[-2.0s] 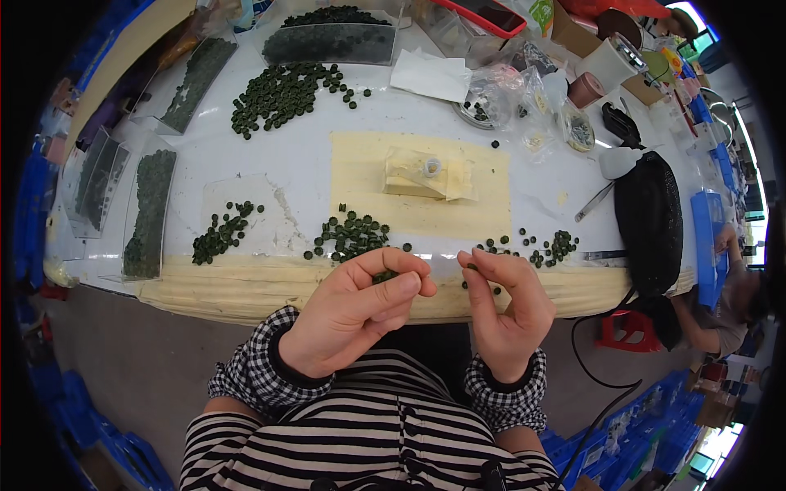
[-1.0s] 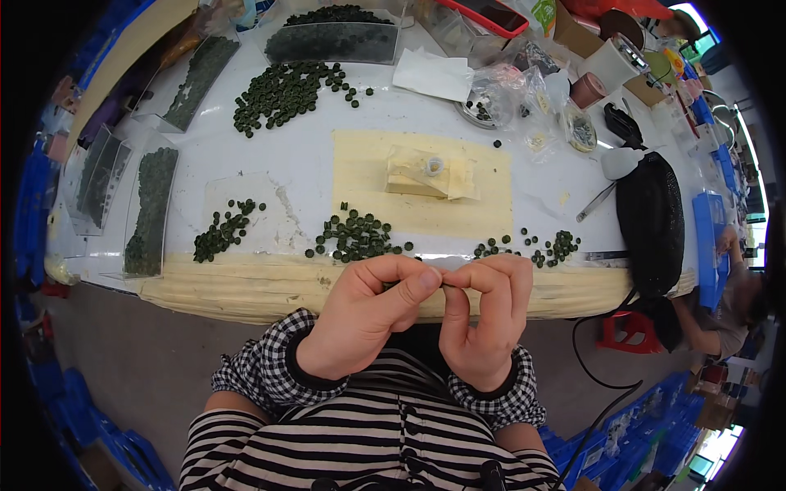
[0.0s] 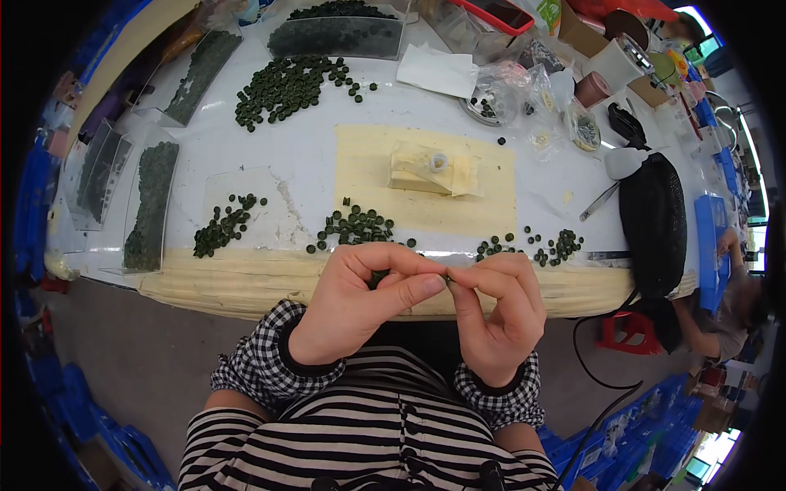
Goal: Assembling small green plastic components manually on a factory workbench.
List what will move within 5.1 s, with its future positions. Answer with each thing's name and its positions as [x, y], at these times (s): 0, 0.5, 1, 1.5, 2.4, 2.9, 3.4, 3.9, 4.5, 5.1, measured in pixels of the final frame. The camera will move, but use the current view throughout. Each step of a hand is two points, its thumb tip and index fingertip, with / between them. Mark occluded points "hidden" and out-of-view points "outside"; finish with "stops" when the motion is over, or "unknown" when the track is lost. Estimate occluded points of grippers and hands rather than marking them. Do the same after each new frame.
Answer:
handful of green plastic discs: [378, 279] [378, 281] [375, 286] [373, 293] hidden hidden hidden hidden hidden [331, 254]
left hand: [434, 284]/[445, 272] [431, 285]/[443, 277] [432, 289]/[443, 270] [433, 290]/[441, 269] [435, 292]/[443, 266] [429, 289]/[444, 263] [429, 290]/[445, 266] [429, 290]/[441, 264] [365, 250]/[373, 225] [325, 211]/[364, 208]
right hand: [452, 281]/[459, 270] [449, 286]/[457, 274] [450, 287]/[462, 278] [450, 284]/[461, 273] [445, 296]/[452, 279] [444, 299]/[451, 279] [441, 300]/[448, 281] [446, 298]/[451, 278] [502, 256]/[508, 243] [489, 246]/[497, 243]

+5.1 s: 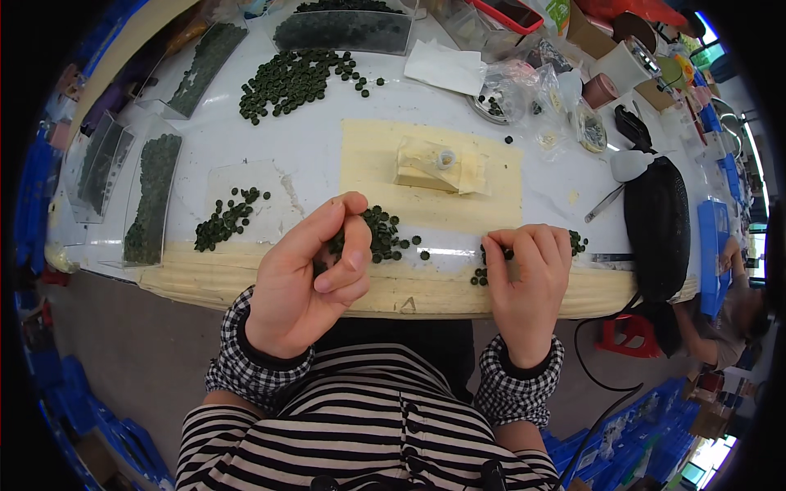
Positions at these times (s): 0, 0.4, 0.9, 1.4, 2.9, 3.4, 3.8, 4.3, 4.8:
small green plastic cap: hidden hidden [480, 254] [482, 261] [457, 294] [456, 288] [459, 286] [454, 283] [448, 287]
small green plastic disc: hidden hidden hidden [429, 277] [451, 296] [448, 288] stops
handful of green plastic discs: [334, 249] [383, 315] [385, 298] [387, 279] [375, 301] [377, 296] [379, 296] [376, 293] hidden
left hand: [329, 205]/[368, 204] [412, 267]/[455, 277] [417, 280]/[446, 281] [413, 276]/[440, 267] [436, 302]/[450, 278] [435, 298]/[446, 279] stops
right hand: [494, 244]/[502, 241] [501, 240]/[509, 240] [484, 259]/[494, 247] [477, 273]/[484, 249] [457, 293]/[467, 285] [457, 297]/[466, 283] [454, 294]/[466, 282] [456, 293]/[464, 280] [455, 299]/[457, 284]

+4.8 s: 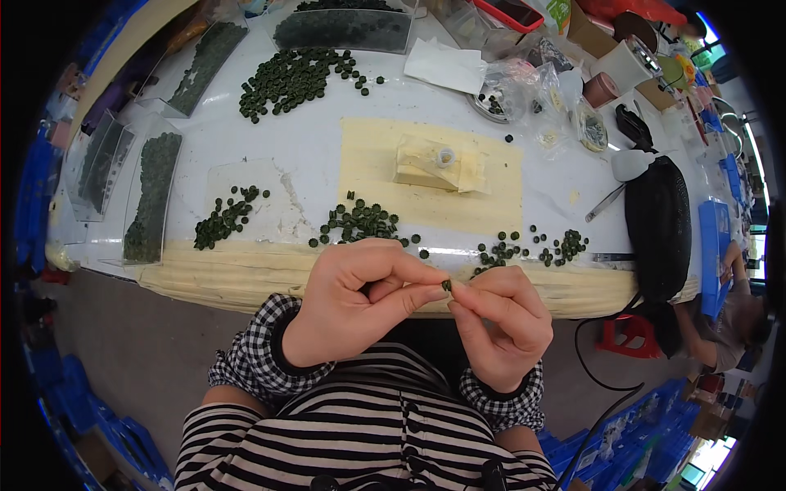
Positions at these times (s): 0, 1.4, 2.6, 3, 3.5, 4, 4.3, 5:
small green plastic disc: hidden hidden hidden hidden hidden [433, 266] [444, 270] [453, 279]
handful of green plastic discs: hidden hidden [324, 253] [329, 260] [356, 265] [381, 269] [389, 274] [381, 279]
left hand: [430, 296]/[440, 279] [433, 290]/[446, 267] [334, 204]/[365, 181] [327, 215]/[359, 211] [381, 242]/[416, 230] [415, 268]/[441, 248] [429, 278]/[447, 261] [440, 292]/[449, 276]
right hand: [455, 299]/[457, 283] [447, 300]/[455, 278] [475, 258]/[484, 250] [480, 263]/[492, 257] [488, 258]/[497, 244] [465, 288]/[473, 271] [459, 285]/[470, 274] [462, 290]/[476, 278]

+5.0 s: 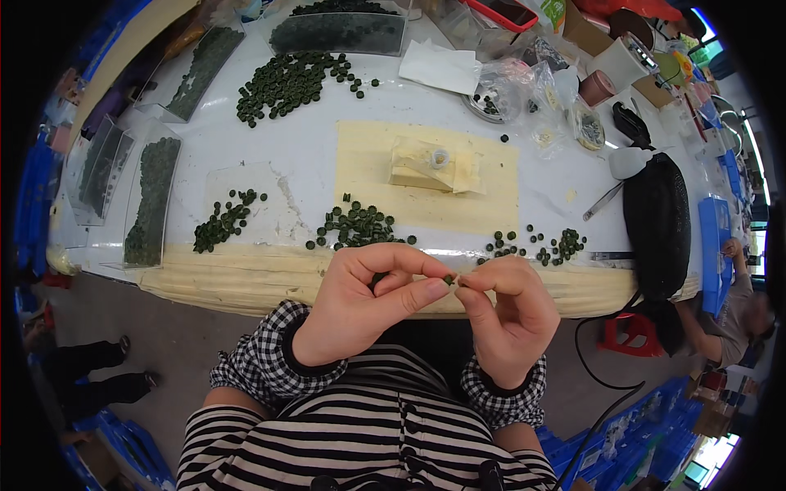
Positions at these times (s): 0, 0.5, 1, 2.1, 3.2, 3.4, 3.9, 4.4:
small green plastic cap: [459, 280] [460, 278] [458, 275] [456, 279] [450, 281] [417, 251] hidden hidden
small green plastic disc: [448, 280] [450, 277] [451, 276] [453, 279] [446, 281] [413, 251] hidden hidden
handful of green plastic discs: [377, 280] [370, 284] [371, 281] hidden hidden hidden [312, 254] [374, 297]
left hand: [435, 293]/[444, 277] [436, 289]/[442, 270] [439, 288]/[444, 271] [439, 290]/[444, 270] [433, 288]/[439, 273] [401, 261]/[407, 242] [320, 205]/[341, 184] [379, 244]/[424, 263]
right hand: [458, 291]/[471, 278] [456, 290]/[461, 274] [457, 286]/[463, 273] [450, 294]/[458, 275] [447, 298]/[453, 279] [493, 279]/[506, 261] [479, 280]/[485, 273] [492, 268]/[498, 260]

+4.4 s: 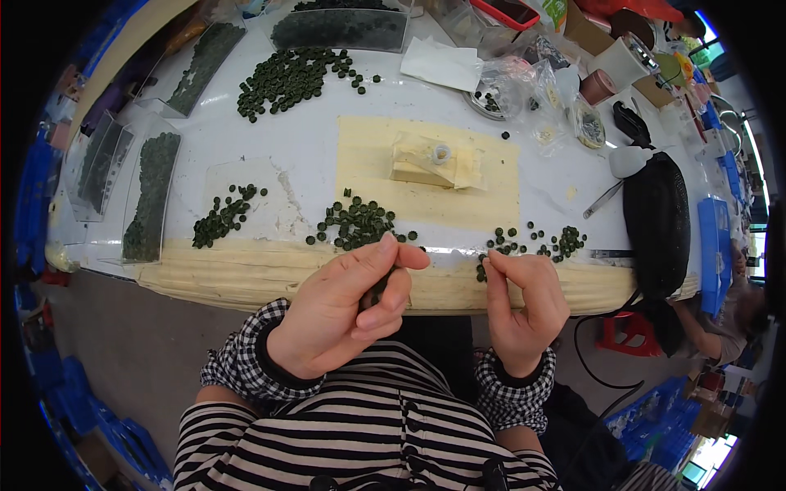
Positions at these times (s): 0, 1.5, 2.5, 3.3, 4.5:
small green plastic cap: [486, 257] [493, 277] [477, 282] [469, 277] [456, 273]
handful of green plastic discs: [375, 292] [413, 275] [389, 291] [395, 279] hidden
left hand: [380, 239]/[425, 258] [450, 279]/[464, 269] [453, 290]/[466, 272] [454, 279]/[459, 273] [436, 281]/[451, 258]
right hand: [493, 264]/[499, 256] [483, 285]/[497, 273] [469, 285]/[484, 280] [464, 284]/[479, 273] [454, 292]/[461, 271]

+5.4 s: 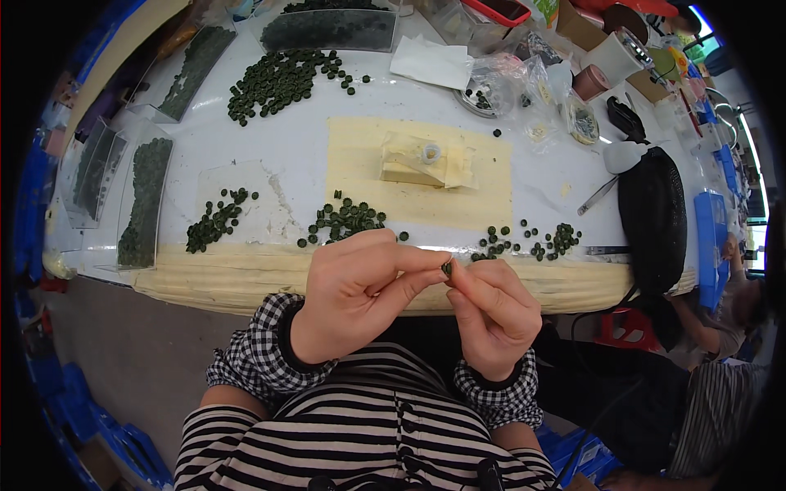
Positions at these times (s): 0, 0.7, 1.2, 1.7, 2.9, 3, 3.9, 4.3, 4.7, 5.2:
small green plastic cap: [448, 268] [449, 267] [447, 274] [448, 275] [435, 264] [410, 246] [423, 228] stops
small green plastic disc: [446, 268] [446, 267] [444, 274] [445, 275] [433, 264] [408, 246] [420, 228] stops
handful of green plastic discs: hidden hidden hidden hidden hidden hidden [326, 282] [356, 277] [377, 292] hidden
left hand: [431, 279]/[443, 255] [429, 275]/[443, 254] [432, 281]/[443, 263] [430, 284]/[440, 262] [418, 272]/[428, 254] [392, 256]/[402, 235] [341, 232]/[375, 210] [362, 225]/[403, 218] [396, 238]/[445, 246] [380, 241]/[410, 242]

